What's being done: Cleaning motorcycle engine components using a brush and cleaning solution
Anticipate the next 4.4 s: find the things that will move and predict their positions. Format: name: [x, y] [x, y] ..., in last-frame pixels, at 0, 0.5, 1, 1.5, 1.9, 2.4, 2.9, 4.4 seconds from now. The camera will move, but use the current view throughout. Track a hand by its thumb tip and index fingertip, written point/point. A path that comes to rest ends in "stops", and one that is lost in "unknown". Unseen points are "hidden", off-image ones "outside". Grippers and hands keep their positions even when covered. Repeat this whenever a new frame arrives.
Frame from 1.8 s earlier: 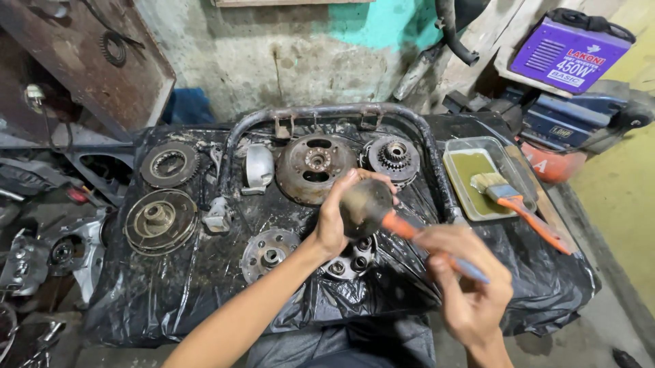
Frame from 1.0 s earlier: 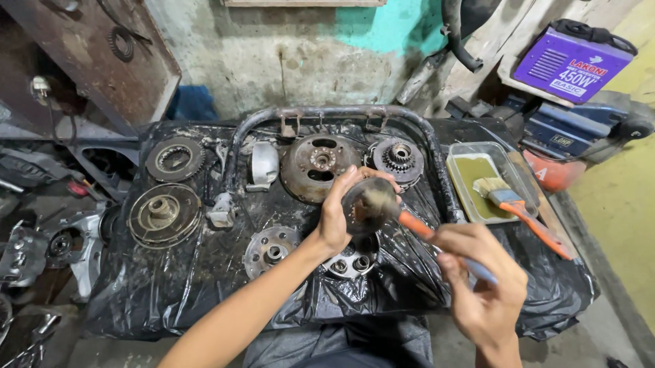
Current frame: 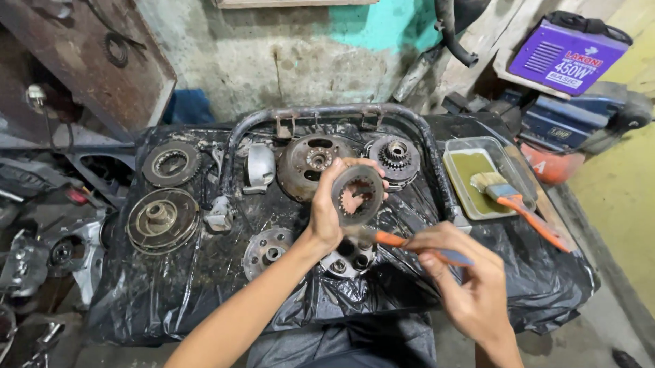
narrow paintbrush with orange and grey handle: [405, 243] [421, 226] [425, 226] [430, 219] [408, 244] [403, 250] [405, 254] [417, 236]
right hand: [422, 253]/[408, 253] [439, 239]/[425, 239] [437, 234]/[428, 238] [443, 231]/[434, 230] [420, 259]/[413, 258] [419, 263]/[408, 260] [420, 270]/[410, 263] [430, 251]/[424, 247]

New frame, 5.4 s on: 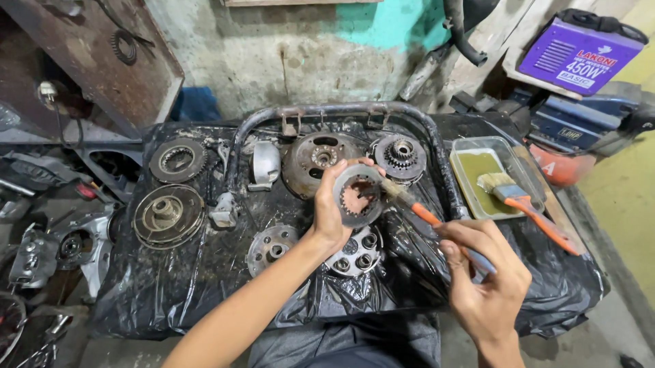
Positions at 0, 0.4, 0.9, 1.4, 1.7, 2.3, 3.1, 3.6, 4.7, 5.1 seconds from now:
metal clutch plate with inner teeth: [359, 194] [359, 195] [358, 196] [356, 193] [358, 195] [358, 194] [361, 196] [371, 203] stops
narrow paintbrush with orange and grey handle: [436, 223] [408, 249] [413, 243] [412, 246] [418, 231] [417, 229] [426, 226] [421, 225] [415, 235] [433, 220]
left hand: [342, 163]/[372, 164] [342, 164]/[375, 166] [343, 164]/[371, 166] [341, 162]/[370, 165] [343, 165]/[371, 167] [345, 164]/[372, 167] [347, 165]/[376, 169] [363, 172]/[391, 181] [365, 176]/[391, 186] [356, 169]/[380, 174]
right hand: [440, 244]/[433, 241] [422, 264]/[412, 261] [427, 260]/[418, 255] [427, 261]/[417, 259] [431, 247]/[424, 244] [429, 249]/[420, 247] [441, 239]/[431, 238] [433, 240]/[423, 237] [432, 245]/[418, 241] [456, 244]/[443, 237]

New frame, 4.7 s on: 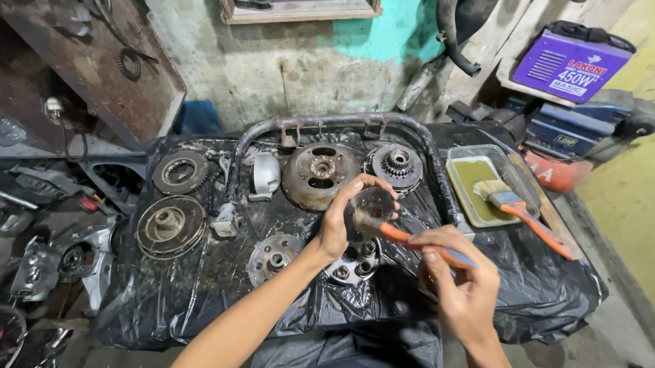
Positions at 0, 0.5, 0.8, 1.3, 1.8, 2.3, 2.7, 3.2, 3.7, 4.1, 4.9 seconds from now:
metal clutch plate with inner teeth: [369, 212] [366, 209] [368, 212] [366, 211] [361, 207] stops
narrow paintbrush with orange and grey handle: [409, 239] [427, 225] [431, 230] [413, 247] [405, 261] [420, 239] [431, 231] [424, 236] [401, 246] [406, 240] [401, 248]
left hand: [361, 183]/[386, 192] [352, 177]/[376, 182] [358, 180]/[384, 189] [352, 177]/[385, 187] [343, 174]/[376, 182] stops
right hand: [426, 249]/[413, 246] [449, 248]/[436, 241] [450, 255]/[439, 245] [432, 268]/[422, 262] [424, 275]/[411, 271] [440, 250]/[430, 250] [450, 238]/[437, 240] [451, 242]/[435, 245] [422, 253]/[405, 253] [430, 248]/[412, 246] [426, 252]/[408, 252]

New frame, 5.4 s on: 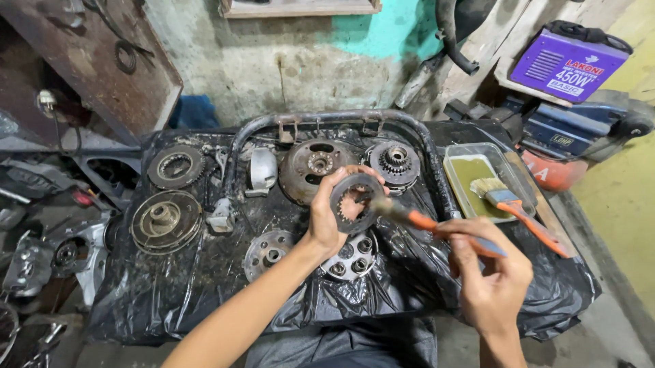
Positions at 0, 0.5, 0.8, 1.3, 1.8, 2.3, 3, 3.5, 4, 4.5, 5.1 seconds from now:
metal clutch plate with inner teeth: [356, 202] [354, 200] [353, 200] [352, 195] [353, 225] [354, 219] [317, 197] [306, 191] stops
narrow paintbrush with orange and grey handle: [433, 226] [409, 243] [427, 224] [405, 235] [480, 209] [453, 212] [407, 244] [392, 231] [383, 231] stops
left hand: [341, 170]/[370, 177] [341, 169]/[371, 175] [336, 167]/[367, 172] [336, 164]/[366, 166] [363, 177]/[373, 177] [364, 166]/[366, 167] [311, 134]/[316, 130] [300, 135]/[303, 128] stops
right hand: [458, 232]/[441, 233] [422, 261]/[416, 258] [438, 245]/[432, 238] [413, 255]/[409, 247] [508, 211]/[492, 211] [477, 210]/[463, 212] [346, 264]/[351, 263] [339, 255]/[343, 246] [333, 256]/[335, 246] [335, 255]/[335, 242] [333, 260]/[333, 249]

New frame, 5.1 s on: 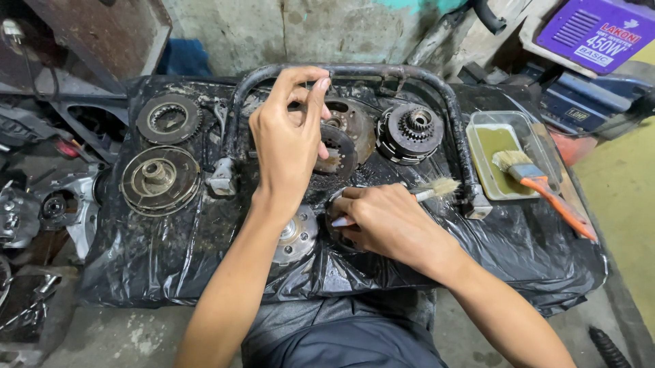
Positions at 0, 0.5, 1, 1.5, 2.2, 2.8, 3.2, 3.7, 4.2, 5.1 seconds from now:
metal clutch plate with inner teeth: [326, 157] [318, 155] [321, 155] [321, 156] [321, 155] [331, 159] [376, 187] [362, 217] stops
narrow paintbrush with orange and grey handle: [401, 201] [401, 201] [427, 210] [424, 215] [408, 214] [458, 204] [473, 190] [434, 201] [465, 216] [456, 221]
left hand: [323, 84]/[325, 80] [314, 82]/[318, 82] [317, 84]/[319, 81] [316, 84]/[319, 80] [315, 85]/[317, 81] [325, 86]/[328, 80] [368, 156]/[363, 129] [344, 201]/[349, 185] [368, 231]/[347, 177] [371, 256]/[351, 181]
right hand: [347, 232]/[348, 221] [350, 231]/[343, 220] [367, 236]/[371, 228] [360, 245]/[367, 226] [361, 246]/[352, 238] [377, 194]/[384, 155] [401, 180]/[404, 178] [384, 200]/[383, 191] [394, 209]/[397, 194] [392, 214]/[387, 199]

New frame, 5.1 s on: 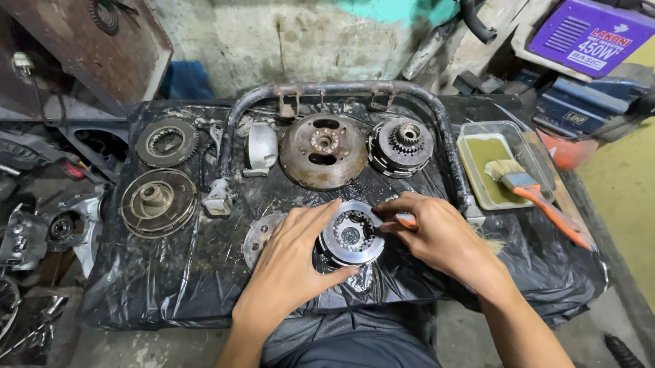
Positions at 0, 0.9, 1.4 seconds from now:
narrow paintbrush with orange and grey handle: [445, 233] [436, 256] [431, 253]
right hand: [383, 228]/[377, 213] [375, 269]/[363, 249] [369, 267]/[356, 245]

